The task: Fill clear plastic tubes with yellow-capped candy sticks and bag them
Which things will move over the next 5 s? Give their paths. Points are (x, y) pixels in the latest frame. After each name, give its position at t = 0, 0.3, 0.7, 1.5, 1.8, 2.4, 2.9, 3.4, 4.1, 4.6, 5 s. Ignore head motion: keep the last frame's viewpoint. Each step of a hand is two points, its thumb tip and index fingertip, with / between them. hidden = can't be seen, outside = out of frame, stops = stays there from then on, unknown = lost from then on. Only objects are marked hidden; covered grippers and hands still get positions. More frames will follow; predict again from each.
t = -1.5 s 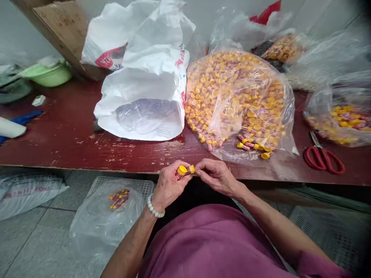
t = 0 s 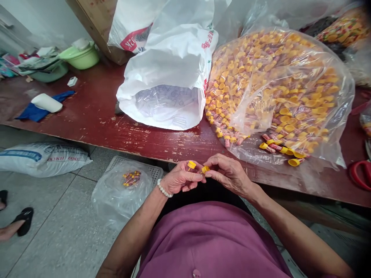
yellow-capped candy stick: (190, 166) (188, 167) (189, 169) (192, 172) (200, 174) (207, 176) (199, 165) (199, 162) (197, 166) stops
yellow-capped candy stick: (203, 170) (203, 170) (202, 173) (202, 171) (209, 171) (215, 171) (210, 166) (214, 165) (213, 174) stops
left hand: (205, 178)/(203, 173) (205, 178)/(203, 173) (200, 182)/(202, 180) (201, 177)/(202, 169) (205, 174)/(211, 170) (206, 175)/(215, 170) (208, 172)/(207, 166) (215, 172)/(210, 166) (213, 179)/(212, 176) (211, 172)/(210, 173) (213, 172)/(212, 175)
right hand: (207, 175)/(205, 171) (207, 173)/(205, 171) (208, 177)/(206, 175) (211, 171)/(209, 176) (217, 171)/(214, 175) (220, 173)/(220, 177) (229, 167)/(233, 172) (218, 171)/(214, 162) (213, 185)/(218, 175) (210, 180)/(218, 175) (209, 178)/(220, 174)

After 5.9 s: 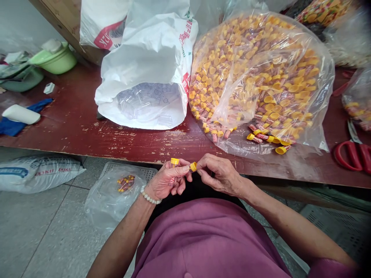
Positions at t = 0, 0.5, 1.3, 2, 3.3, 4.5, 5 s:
yellow-capped candy stick: (174, 163) (174, 159) (186, 165) (189, 169) (200, 162) (199, 149) (313, 163)
yellow-capped candy stick: (192, 167) (205, 151) (208, 154) (211, 157) (204, 141) hidden (304, 150)
left hand: (191, 167)/(192, 169) (188, 164)/(190, 163) (203, 174)/(199, 171) (204, 180)/(202, 175) (210, 167)/(209, 160) (191, 144)/(193, 142) (190, 144)/(183, 138)
right hand: (202, 171)/(199, 174) (209, 151)/(211, 156) (194, 167)/(193, 167) (202, 161)/(201, 164) (207, 137)/(206, 140) (199, 137)/(197, 139) (307, 139)/(296, 139)

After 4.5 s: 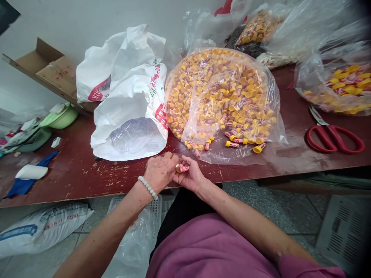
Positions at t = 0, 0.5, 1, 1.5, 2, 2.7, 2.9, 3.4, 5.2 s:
yellow-capped candy stick: (183, 168) (266, 161) hidden hidden hidden hidden hidden hidden hidden
small bunch of clear plastic tubes: hidden (168, 165) (168, 167) (167, 171) (170, 185) (176, 191) (178, 186) (183, 187) (123, 230)
yellow-capped candy stick: hidden hidden hidden hidden (213, 143) (182, 184) (184, 180) (189, 181) (123, 226)
yellow-capped candy stick: hidden hidden hidden hidden hidden hidden hidden (211, 151) (126, 224)
left hand: (173, 165)/(176, 162) (176, 164)/(170, 160) (176, 164)/(172, 161) (175, 167)/(176, 163) (178, 185)/(179, 180) (188, 191)/(191, 183) (187, 188)/(189, 180) (194, 188)/(196, 177) (125, 219)/(121, 223)
right hand: (182, 156)/(179, 159) (255, 141)/(248, 143) outside (219, 150)/(215, 149) (212, 144)/(213, 143) (186, 195)/(180, 188) (214, 156)/(209, 152) (207, 155)/(207, 145) (150, 159)/(147, 161)

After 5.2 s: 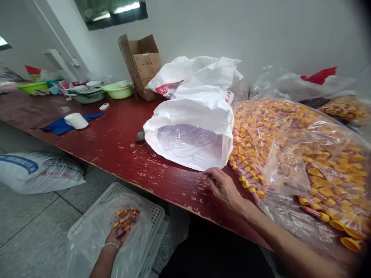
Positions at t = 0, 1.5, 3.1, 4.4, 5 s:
yellow-capped candy stick: hidden hidden hidden (275, 245) (258, 232)
left hand: (128, 218)/(122, 221) (233, 243)/(228, 222) (266, 248)/(259, 239) (296, 269)/(281, 259) (277, 250)/(266, 231)
right hand: (209, 176)/(203, 175) (225, 223)/(216, 216) (301, 187)/(288, 178) (285, 256)/(277, 247) (288, 209)/(281, 205)

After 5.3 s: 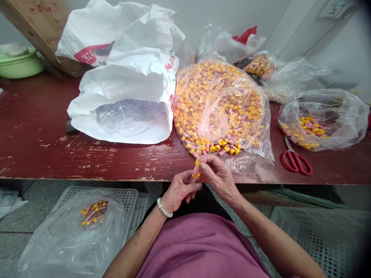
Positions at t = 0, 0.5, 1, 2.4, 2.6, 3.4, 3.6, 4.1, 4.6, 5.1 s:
yellow-capped candy stick: (195, 178) (196, 187) (182, 190) (78, 231) hidden hidden hidden hidden hidden hidden
yellow-capped candy stick: (197, 167) (186, 178) (175, 189) (75, 229) hidden hidden hidden hidden hidden hidden
white sack of clear tubes: (126, 100) (126, 100) (126, 100) (126, 100) (126, 100) (126, 100) (126, 100) (126, 100) (134, 100) (135, 102)
left hand: (203, 184)/(199, 181) (205, 196)/(205, 190) (188, 198)/(191, 191) (67, 228)/(74, 226) (34, 224)/(21, 226) unknown
right hand: (205, 163)/(202, 163) (191, 159)/(187, 155) (185, 153)/(176, 155) (135, 177)/(134, 171) (138, 178)/(136, 172) (139, 176)/(135, 173) (140, 177)/(133, 173) (143, 170)/(134, 168) (155, 134)/(158, 131) (153, 130)/(156, 126)

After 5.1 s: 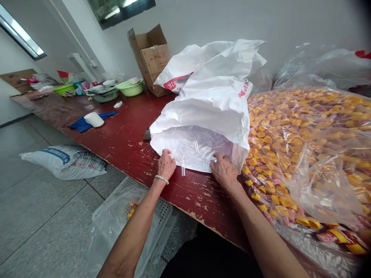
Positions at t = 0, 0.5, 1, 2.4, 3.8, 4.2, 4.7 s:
bunch of clear plastic tubes: (173, 154) (169, 168) (183, 167) (175, 174) (180, 182) (202, 206) (226, 226)
left hand: (173, 161)/(172, 153) (175, 175)/(171, 168) (184, 171)/(181, 171) (185, 175)/(180, 172) (186, 195)/(184, 182) (215, 223)/(215, 204) (244, 253)/(236, 223)
right hand: (213, 160)/(216, 155) (217, 166)/(220, 158) (189, 172)/(190, 164) (201, 164)/(198, 158) (191, 177)/(190, 171) (217, 203)/(212, 183) (325, 237)/(329, 232)

